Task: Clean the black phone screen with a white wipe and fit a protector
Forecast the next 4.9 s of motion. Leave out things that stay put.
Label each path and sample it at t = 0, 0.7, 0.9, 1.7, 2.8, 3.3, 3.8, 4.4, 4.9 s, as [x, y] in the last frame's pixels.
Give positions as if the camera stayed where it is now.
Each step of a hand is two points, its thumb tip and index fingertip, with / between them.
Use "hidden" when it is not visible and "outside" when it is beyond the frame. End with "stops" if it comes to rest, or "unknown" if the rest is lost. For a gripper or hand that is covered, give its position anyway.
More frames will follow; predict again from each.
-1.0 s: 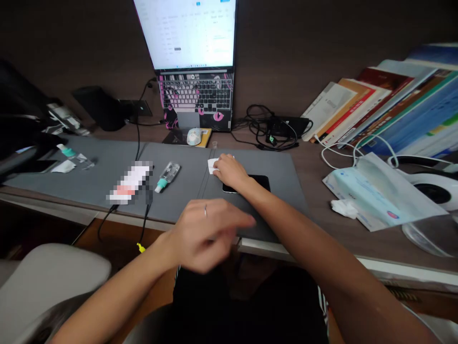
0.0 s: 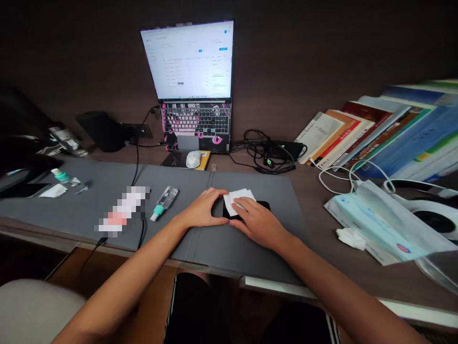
white wipe: [238, 201] [236, 200] [243, 203] [266, 210] [229, 207] [264, 218] [253, 203] [230, 204] [265, 216]
left hand: [227, 222]/[228, 197] [227, 221]/[229, 195] [227, 221]/[229, 194] [228, 222]/[231, 197] [218, 206]/[226, 193] [227, 220]/[232, 198] stops
right hand: [231, 222]/[230, 209] [226, 228]/[226, 207] [236, 222]/[235, 209] [255, 228]/[255, 213] [213, 249]/[219, 210] [254, 254]/[252, 222] [241, 240]/[244, 206] [215, 246]/[222, 211] [256, 253]/[256, 220]

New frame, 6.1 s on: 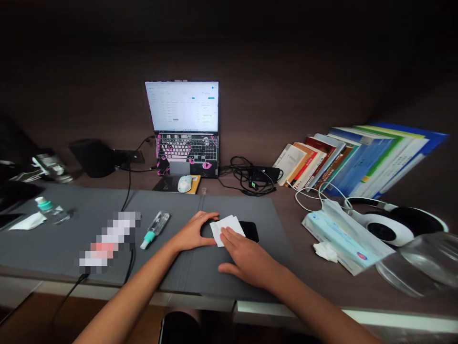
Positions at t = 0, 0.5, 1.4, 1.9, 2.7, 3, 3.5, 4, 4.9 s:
white wipe: [227, 229] [250, 226] [223, 230] [253, 226] [226, 226] [242, 228] [233, 219] [227, 233] [260, 213]
left hand: [217, 242]/[219, 215] [216, 241]/[220, 215] [216, 232]/[218, 219] [216, 242]/[220, 218] stops
right hand: [219, 272]/[219, 235] [242, 256]/[241, 229] [214, 275]/[216, 235] [245, 252]/[244, 230] [226, 244]/[218, 234] [244, 243]/[234, 237] [225, 245]/[224, 224] [231, 249]/[220, 242] [254, 221]/[247, 218]

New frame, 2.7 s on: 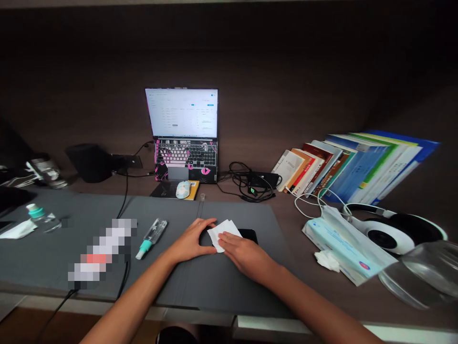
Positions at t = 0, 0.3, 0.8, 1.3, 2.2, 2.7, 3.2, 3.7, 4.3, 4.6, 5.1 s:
white wipe: [224, 234] [241, 236] [231, 226] [225, 241] [259, 220] [262, 223] stops
right hand: [225, 253]/[216, 243] [243, 252]/[233, 246] [223, 254]/[222, 231] [230, 258]/[218, 251] [253, 229]/[246, 225] [216, 230]/[212, 229] [213, 231]/[213, 231] [211, 231]/[212, 230] [199, 243]/[211, 229] [199, 244]/[211, 228] [204, 236]/[213, 230]

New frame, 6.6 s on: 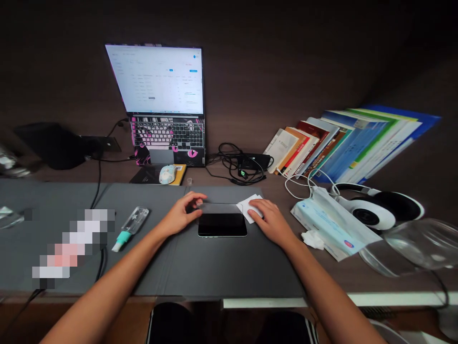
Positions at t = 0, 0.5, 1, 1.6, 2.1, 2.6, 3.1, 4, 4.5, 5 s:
white wipe: [250, 207] [250, 207] [250, 207] [250, 208] [249, 206] [251, 206] [234, 221] [227, 221] [209, 230] [213, 217]
left hand: [202, 210]/[206, 199] [194, 212]/[199, 214] [198, 218]/[201, 199] [198, 211]/[201, 195] [194, 208]/[195, 211] [202, 232]/[204, 213] [203, 236]/[204, 214] [195, 212]/[199, 212] stops
right hand: [250, 210]/[247, 206] [248, 213]/[247, 207] [247, 213]/[246, 205] [249, 212]/[245, 208] [250, 212]/[248, 214] [248, 212]/[249, 217] [231, 231]/[228, 224] [210, 258]/[212, 220] [189, 278]/[197, 230] [189, 256]/[203, 215]

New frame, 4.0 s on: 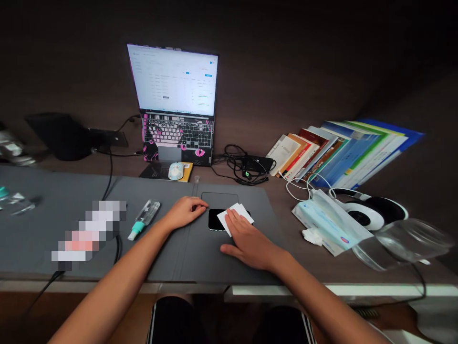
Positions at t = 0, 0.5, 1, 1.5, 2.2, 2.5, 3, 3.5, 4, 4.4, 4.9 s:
white wipe: [235, 218] [219, 225] [222, 214] [214, 219] [254, 225] [250, 234] [214, 218] [247, 217] [242, 228] [215, 218] [248, 214]
right hand: [221, 250]/[222, 216] [204, 266]/[208, 224] [202, 248]/[212, 211] [196, 251]/[204, 217] [239, 254]/[242, 221] [232, 273]/[236, 232] [193, 253]/[203, 217] [232, 244]/[235, 214] [225, 276]/[229, 229] [194, 260]/[204, 218] [231, 247]/[237, 213]

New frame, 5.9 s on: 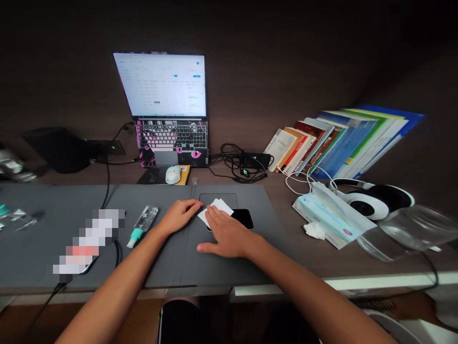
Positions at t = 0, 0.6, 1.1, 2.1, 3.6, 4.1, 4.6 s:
white wipe: [215, 213] [253, 223] [216, 219] [244, 225] [251, 221] [254, 187] [257, 187]
left hand: [200, 204]/[203, 207] [201, 207]/[204, 209] [200, 204]/[203, 207] [201, 206]/[204, 208] [192, 209]/[200, 196] [204, 208]/[205, 194] [200, 199]/[202, 191]
right hand: [196, 251]/[206, 212] [236, 259]/[240, 220] [196, 270]/[204, 220] [231, 267]/[231, 227] [262, 225]/[248, 218] [249, 196]/[246, 189] [237, 195]/[233, 203]

